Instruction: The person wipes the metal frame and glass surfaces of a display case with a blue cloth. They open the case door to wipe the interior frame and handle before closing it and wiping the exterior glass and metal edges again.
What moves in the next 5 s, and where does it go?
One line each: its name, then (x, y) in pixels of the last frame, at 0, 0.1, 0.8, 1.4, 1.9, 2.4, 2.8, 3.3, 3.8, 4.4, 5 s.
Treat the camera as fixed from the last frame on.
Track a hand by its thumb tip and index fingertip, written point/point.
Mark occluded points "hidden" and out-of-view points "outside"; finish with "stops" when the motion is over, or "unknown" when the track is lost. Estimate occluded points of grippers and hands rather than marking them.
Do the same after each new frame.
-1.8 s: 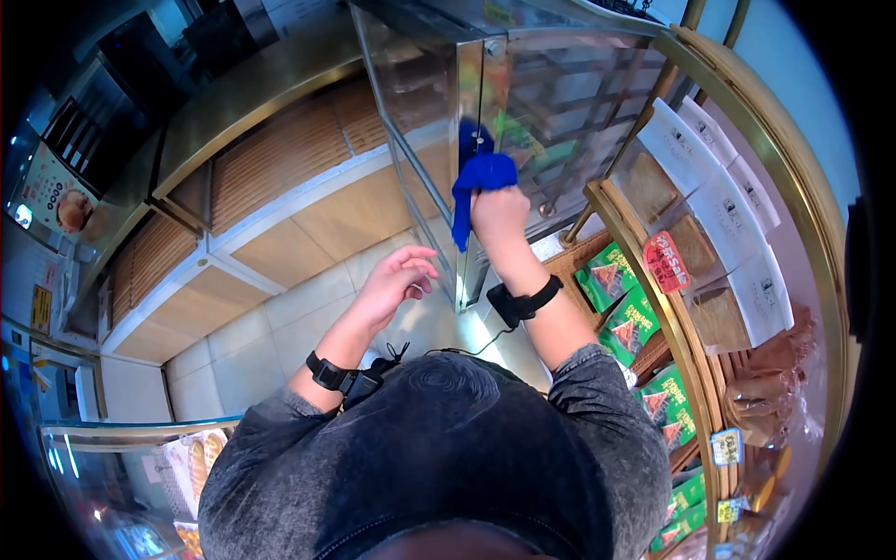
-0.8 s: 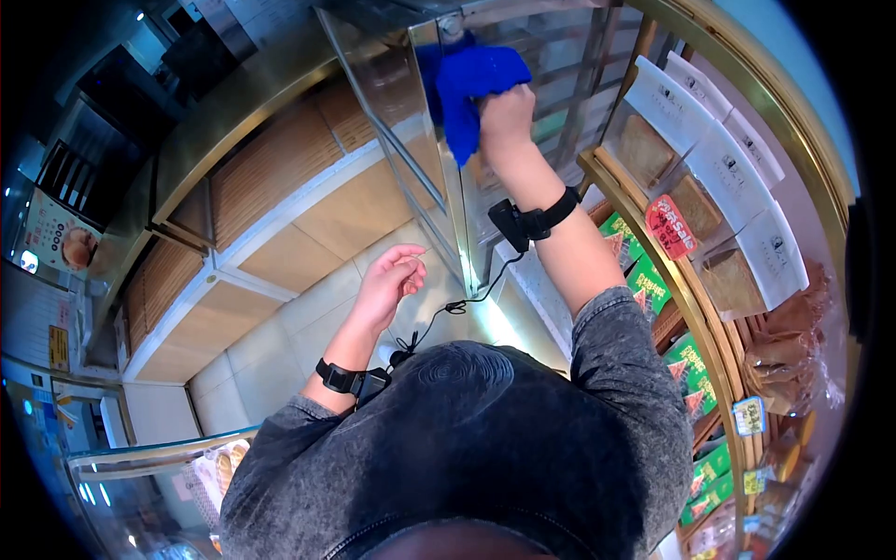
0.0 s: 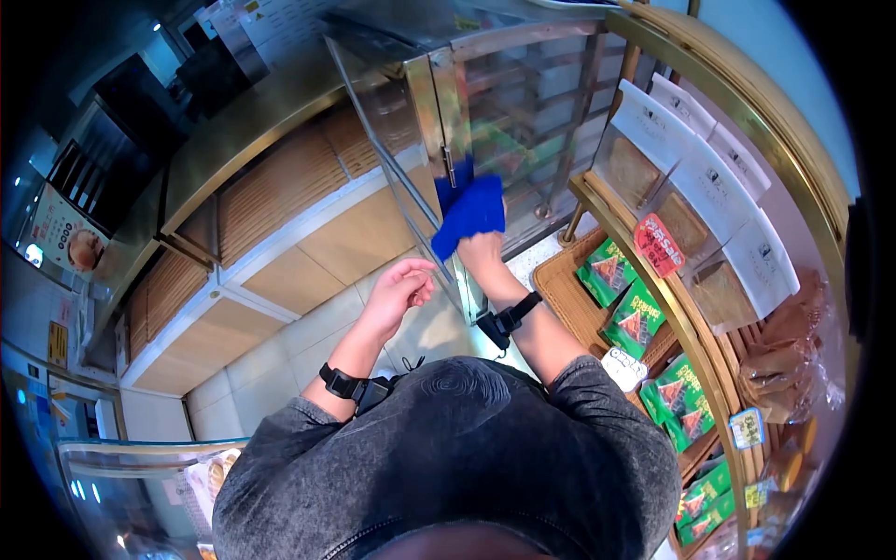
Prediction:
blue cleaning cloth: (470, 213) (468, 178) (418, 71) (377, 53) (342, 31) (338, 23) (362, 32) (384, 114) (560, 307) (560, 305) (542, 306)
left hand: (424, 271)/(433, 264) (419, 273)/(427, 265) (396, 267)/(405, 260) (383, 205)/(397, 198) (340, 190)/(350, 186) (323, 190)/(331, 185) (353, 200)/(362, 195) (365, 206)/(374, 203) (338, 64)/(333, 36) (369, 54)/(370, 27) (389, 78)/(390, 42)
right hand: (454, 221)/(453, 208) (439, 201)/(439, 183) (410, 72)/(406, 41) (365, 50)/(366, 38) (326, 32)/(328, 33) (320, 35)/(323, 30) (337, 46)/(341, 40) (401, 95)/(405, 72) (611, 282)/(599, 264) (607, 281)/(591, 263) (589, 282)/(572, 262)

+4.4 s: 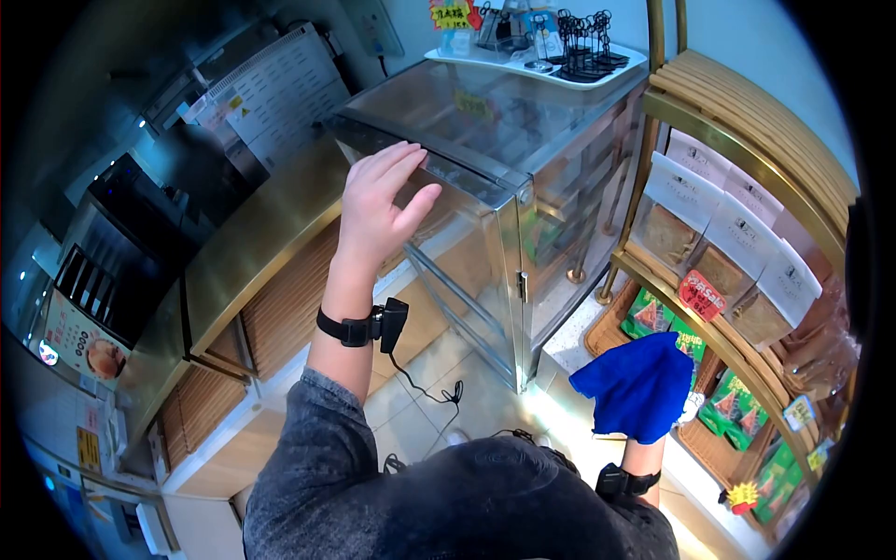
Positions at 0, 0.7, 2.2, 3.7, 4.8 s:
blue cleaning cloth: (637, 385) (623, 391) (603, 273) (417, 164) (356, 148)
left hand: (428, 184)/(422, 151) (474, 224)/(468, 181) (359, 217)/(358, 217) (389, 206)/(389, 206) (333, 188)/(333, 188)
right hand: (673, 354)/(657, 341) (660, 360)/(642, 345) (612, 278)/(677, 228) (423, 171)/(416, 147) (340, 160)/(343, 157)

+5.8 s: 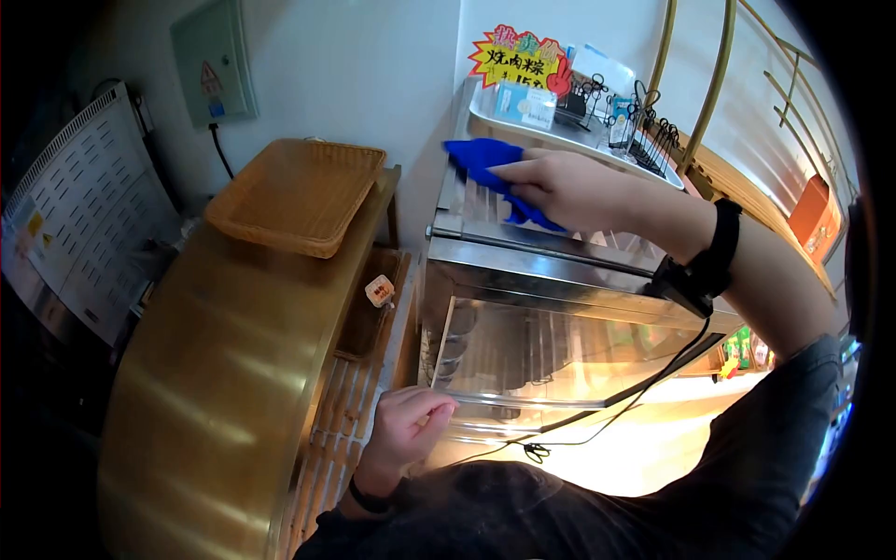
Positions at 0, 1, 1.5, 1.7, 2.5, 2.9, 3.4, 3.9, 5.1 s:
blue cleaning cloth: (497, 172) (504, 209) (690, 281) (740, 304) (711, 388) (686, 374) (732, 319) (711, 342) (488, 270)
left hand: (449, 402)/(450, 401) (468, 401)/(471, 399) (531, 392)/(536, 395) (572, 384)/(579, 380) (711, 332)/(714, 299) (738, 335)/(745, 307) (740, 334)/(750, 307) (725, 331)/(740, 303) (412, 375)/(406, 346)
right hand: (520, 189)/(501, 177) (548, 224)/(504, 207) (715, 314)/(693, 287) (752, 339)/(742, 314) (725, 388)/(712, 372) (701, 369)/(687, 351) (723, 344)/(739, 323) (705, 358)/(716, 335) (462, 290)/(436, 273)

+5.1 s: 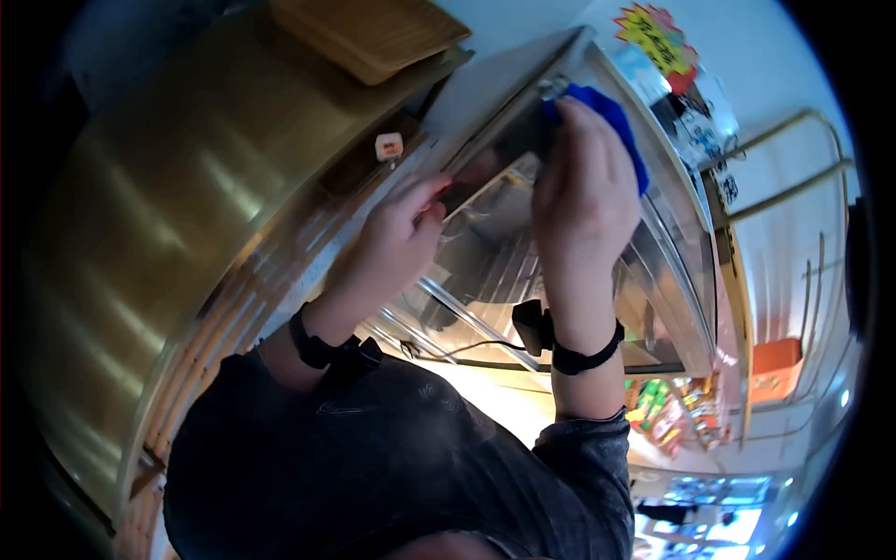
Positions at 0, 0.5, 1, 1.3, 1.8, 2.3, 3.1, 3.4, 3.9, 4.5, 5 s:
blue cleaning cloth: (605, 130) (455, 167) (404, 247) (328, 260) (426, 288) (458, 354) (465, 370) (446, 369) (461, 339) (480, 373) (451, 339)
left hand: (438, 200)/(448, 170) (363, 341)/(357, 334) (339, 333)/(335, 327) (320, 278)/(323, 274) (410, 306)/(406, 286) (449, 346)/(444, 336) (451, 345)/(457, 343) (429, 332)/(441, 327) (444, 349)/(446, 336) (439, 342)/(464, 339) (439, 337)/(448, 328)
right hand: (567, 134)/(565, 102) (420, 189)/(419, 189) (374, 262)/(377, 260) (356, 253)/(350, 253) (451, 259)/(434, 252) (494, 314)/(468, 311) (506, 339)/(489, 343) (481, 358)/(450, 339) (490, 305)/(464, 294) (502, 341)/(475, 336) (478, 315)/(463, 302)

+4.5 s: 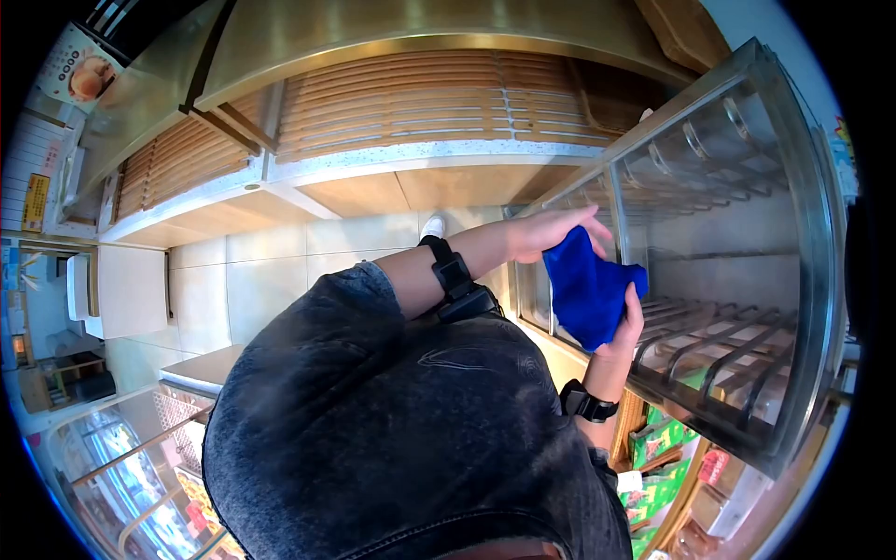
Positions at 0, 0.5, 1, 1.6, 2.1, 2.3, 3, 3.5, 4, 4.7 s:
blue cleaning cloth: (589, 288) (596, 230) (580, 113) (617, 143) (639, 131) (652, 129) (677, 111) (739, 78) (730, 91) (751, 118)
left hand: (594, 201)/(608, 237) (587, 224)/(599, 228) (605, 97)/(612, 107) (616, 147)/(619, 144) (635, 141)/(638, 130) (656, 137)/(658, 126) (673, 116)/(690, 110) (742, 88)/(760, 64) (739, 108)/(749, 68) (748, 129)/(770, 107)
right hand: (630, 283)/(611, 261) (638, 219)/(631, 208) (599, 169)/(606, 169) (832, 185)/(832, 193) (817, 159)/(820, 174) (813, 163)/(818, 166) (804, 164)/(820, 158) stops

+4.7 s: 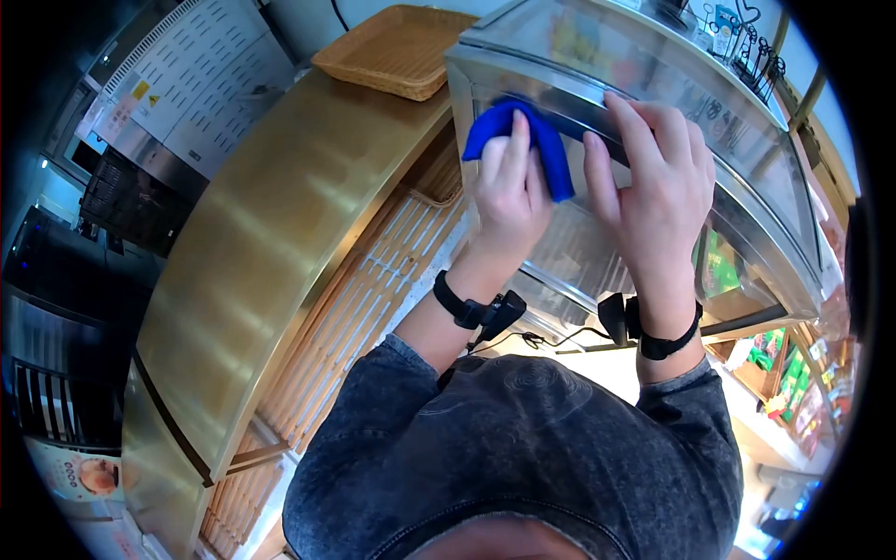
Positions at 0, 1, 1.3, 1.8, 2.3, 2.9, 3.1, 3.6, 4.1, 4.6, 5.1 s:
blue cleaning cloth: (521, 141) (582, 176) (502, 120) (513, 124) (708, 231) (754, 333) (736, 373) (716, 398) (774, 392) (832, 311) (765, 242)
left hand: (528, 149)/(523, 106) (628, 198)/(637, 167) (523, 132)/(502, 88) (508, 111)/(475, 71) (704, 237)/(712, 185) (747, 365)/(778, 335) (721, 375)/(742, 299) (708, 381)/(704, 375) (767, 444)/(787, 423) (771, 414)/(811, 388) (469, 123)/(442, 93)
right hand: (599, 132)/(613, 100) (598, 135)/(605, 95) (631, 178)/(627, 132) (825, 378)/(823, 351) (810, 382)/(800, 373) (743, 358)/(750, 321) (754, 373)/(757, 350) (757, 381)/(757, 372) (763, 415)/(775, 375) (816, 328)/(838, 297) (720, 235)/(738, 174)

